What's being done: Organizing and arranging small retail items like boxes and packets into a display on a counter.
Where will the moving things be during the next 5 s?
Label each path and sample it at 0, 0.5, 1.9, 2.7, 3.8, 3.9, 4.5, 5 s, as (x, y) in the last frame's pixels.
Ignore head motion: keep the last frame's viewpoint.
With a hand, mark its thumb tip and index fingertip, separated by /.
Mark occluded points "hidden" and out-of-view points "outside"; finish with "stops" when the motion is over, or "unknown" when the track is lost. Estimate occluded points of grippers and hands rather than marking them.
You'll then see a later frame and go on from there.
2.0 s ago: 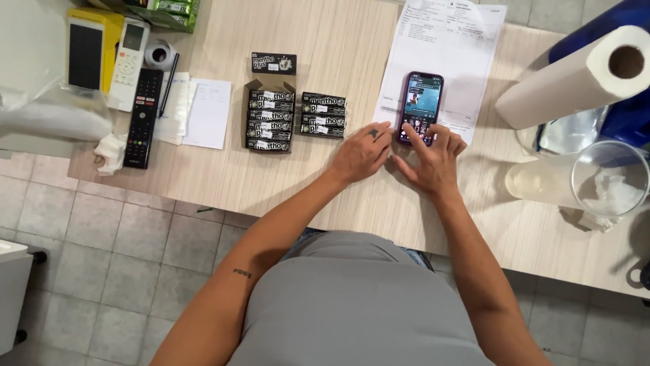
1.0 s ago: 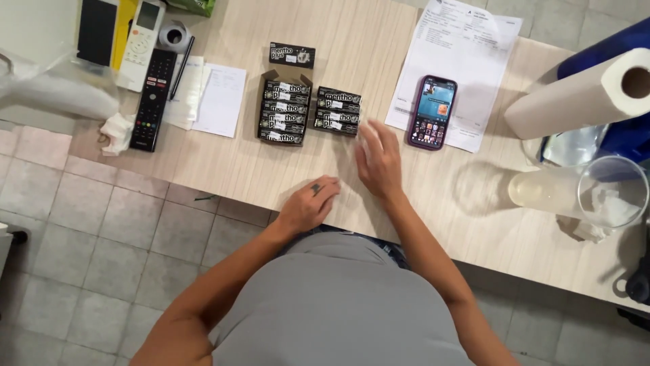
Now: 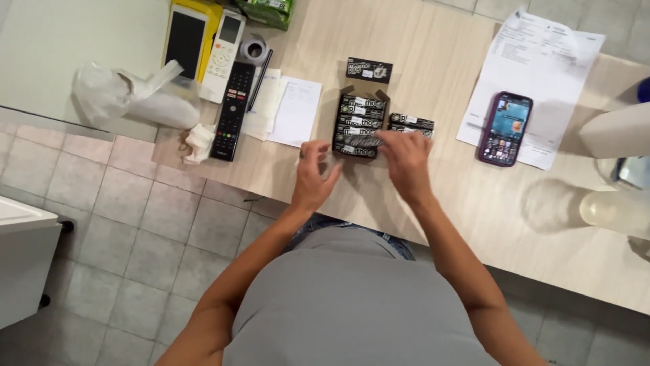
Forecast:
black mint packet: (411, 122) (411, 122) (410, 132) (359, 135) stops
black mint packet: (407, 141) (407, 141) (407, 141) (407, 141) (358, 115) stops
left hand: (341, 165)/(331, 146) (347, 154)/(343, 141) (346, 153)/(339, 137) (345, 155)/(336, 133) (346, 157)/(335, 124) (348, 158)/(335, 125) (338, 92)/(335, 65) (339, 93)/(341, 91)
right hand: (380, 145)/(378, 133) (403, 128)/(393, 116) (409, 146)/(414, 125) (358, 134)/(357, 122) (370, 126)/(365, 120) (379, 124)/(367, 122) (389, 109)/(384, 96) (382, 101)/(384, 100)

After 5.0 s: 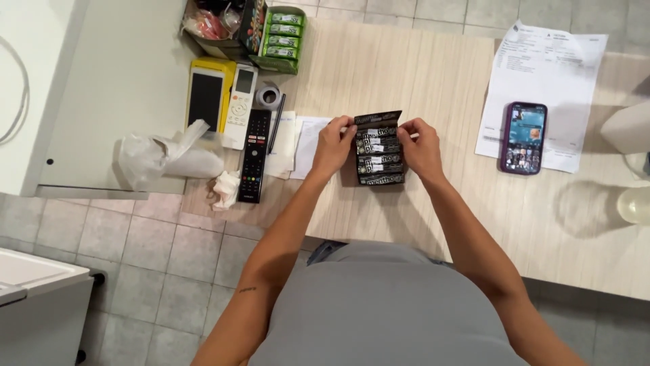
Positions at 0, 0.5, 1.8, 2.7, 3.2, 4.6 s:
black Mentho Plus display box: (379, 153) (386, 129) (318, 62) stops
green Topline gum display box: (282, 40) (282, 40) (276, 40) (402, 163) (378, 167) (375, 162)
green gum packet: hidden hidden hidden (393, 148) (381, 150) (424, 150)
green gum packet: hidden hidden hidden (393, 166) (393, 166) (376, 161)
left hand: (356, 127)/(358, 125) (356, 160)/(358, 142) (269, 57)/(269, 65) (377, 120)/(395, 116) (366, 161)/(369, 154) (364, 171)/(371, 157)
right hand: (398, 128)/(400, 127) (389, 146)/(364, 115) (285, 8)/(284, 11) (420, 201)/(432, 178) (388, 199)/(396, 193) (438, 154)/(447, 141)

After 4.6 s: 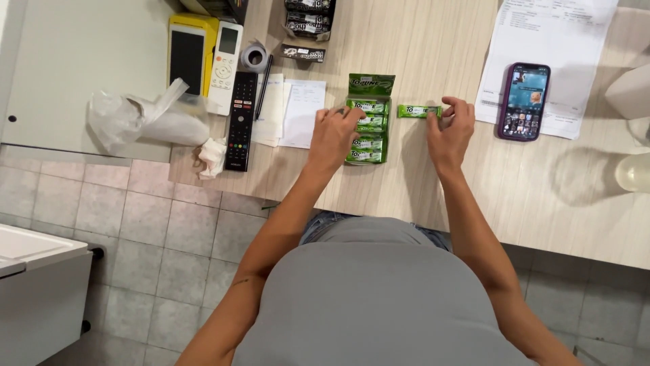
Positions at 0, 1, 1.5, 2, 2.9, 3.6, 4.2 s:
green gum packet: (367, 120) (420, 125) (420, 119) (424, 115) stops
green gum packet: (368, 132) (373, 122) (377, 122) (428, 129) (427, 130) (420, 125) (420, 125)
green gum packet: (367, 144) (367, 144) (367, 144) (369, 142) (387, 148) (420, 146) (418, 136)
left hand: (356, 134)/(363, 119) (356, 149)/(364, 131) (360, 145)/(366, 128) (367, 160)/(379, 133) (377, 157)/(387, 129) (354, 158)/(359, 147) (360, 154)/(363, 144)
right hand: (434, 114)/(443, 100) (428, 128)/(430, 127) (428, 120)/(430, 122) (428, 139)/(441, 131) (430, 133)/(443, 132) (429, 153)/(445, 142) (389, 157)/(397, 136)

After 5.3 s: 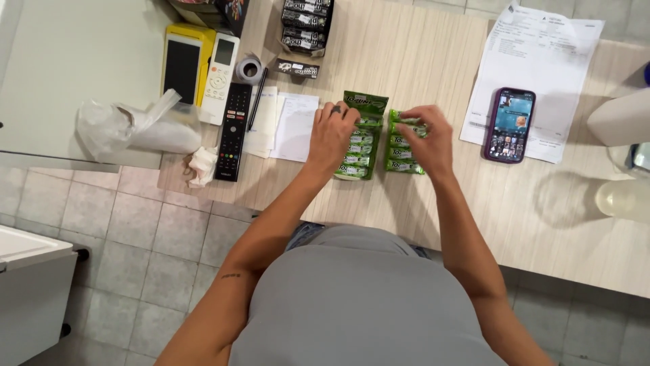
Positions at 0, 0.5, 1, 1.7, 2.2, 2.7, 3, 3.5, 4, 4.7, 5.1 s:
green gum packet: (364, 122) (360, 123) (409, 128) stops
green gum packet: hidden hidden hidden (357, 146) (380, 151) (408, 142) stops
green gum packet: hidden hidden hidden hidden hidden (362, 161) (358, 158) (367, 158) (377, 164) (405, 154) (405, 153)
left hand: (351, 128)/(353, 122) (350, 144)/(351, 135) (355, 142)/(354, 136) (342, 156)/(347, 144) (369, 155)/(368, 149) (350, 175)/(354, 164) (350, 168)/(352, 161) (365, 164)/(367, 159) (374, 172)/(374, 163) (352, 168)/(353, 155) (352, 167)/(352, 153)
right hand: (397, 125)/(401, 116) (422, 116)/(428, 106) (394, 132)/(405, 119) (423, 127)/(433, 120) (384, 159)/(392, 138) (422, 142)/(433, 136) (471, 144)/(478, 143) (495, 155)/(511, 147) (454, 152)/(468, 144) (417, 153)/(431, 148) (421, 162)/(427, 157)

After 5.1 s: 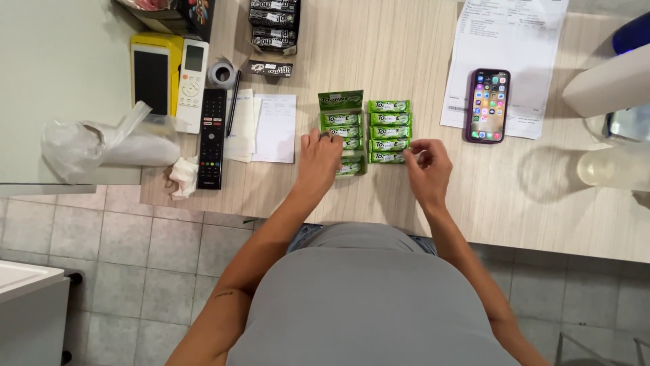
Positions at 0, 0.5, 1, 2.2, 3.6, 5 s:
green gum packet: hidden hidden (345, 147) (389, 104) stops
green gum packet: hidden hidden hidden (343, 135) (365, 140) hidden
green gum packet: hidden hidden hidden (343, 122) (343, 122) (372, 135)
left hand: (338, 163)/(336, 149) (345, 171)/(346, 159) (335, 173)/(336, 165) (338, 150)/(339, 148) (355, 149)/(347, 140) (366, 138)/(355, 129)
right hand: (405, 151)/(410, 146) (408, 157)/(416, 146) (403, 157)/(411, 148) (395, 120)/(397, 114) (365, 148)/(369, 129) (381, 132)/(389, 117)

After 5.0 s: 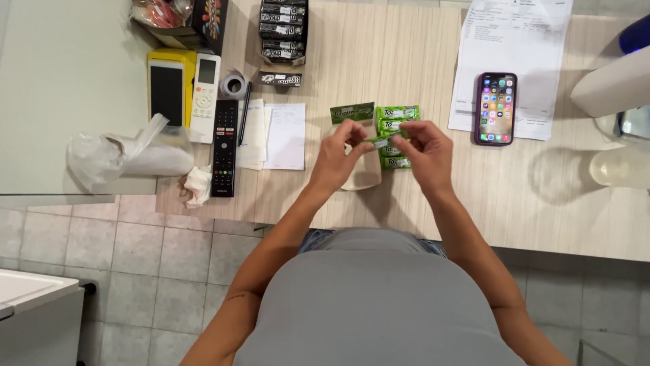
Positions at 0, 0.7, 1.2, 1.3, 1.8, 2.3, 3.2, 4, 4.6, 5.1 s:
green gum packet: (396, 163) (396, 163) (396, 163) (396, 163) (396, 163) (400, 162) (355, 156) (351, 156) (351, 157) (356, 161)
green gum packet: (381, 141) (360, 164) (356, 181) (358, 181) (358, 173) (357, 171) (356, 169) (353, 169) (355, 170) (361, 170)
left hand: (375, 145)/(365, 137) (350, 173)/(348, 158) (349, 191)/(348, 186) (350, 190)/(350, 185) (348, 183)/(347, 184) (346, 180)/(349, 178) (348, 176)/(349, 176) (348, 178)/(349, 177) (350, 181)/(348, 175) (354, 180)/(352, 169)
right hand: (390, 138)/(398, 124) (369, 171)/(368, 158) (364, 181)/(362, 179) (364, 181)/(361, 180) (427, 144)/(425, 143) (404, 172)/(403, 160) (356, 155)/(356, 156) (351, 160)/(353, 160) (355, 164)/(352, 162) (382, 137)/(379, 136)

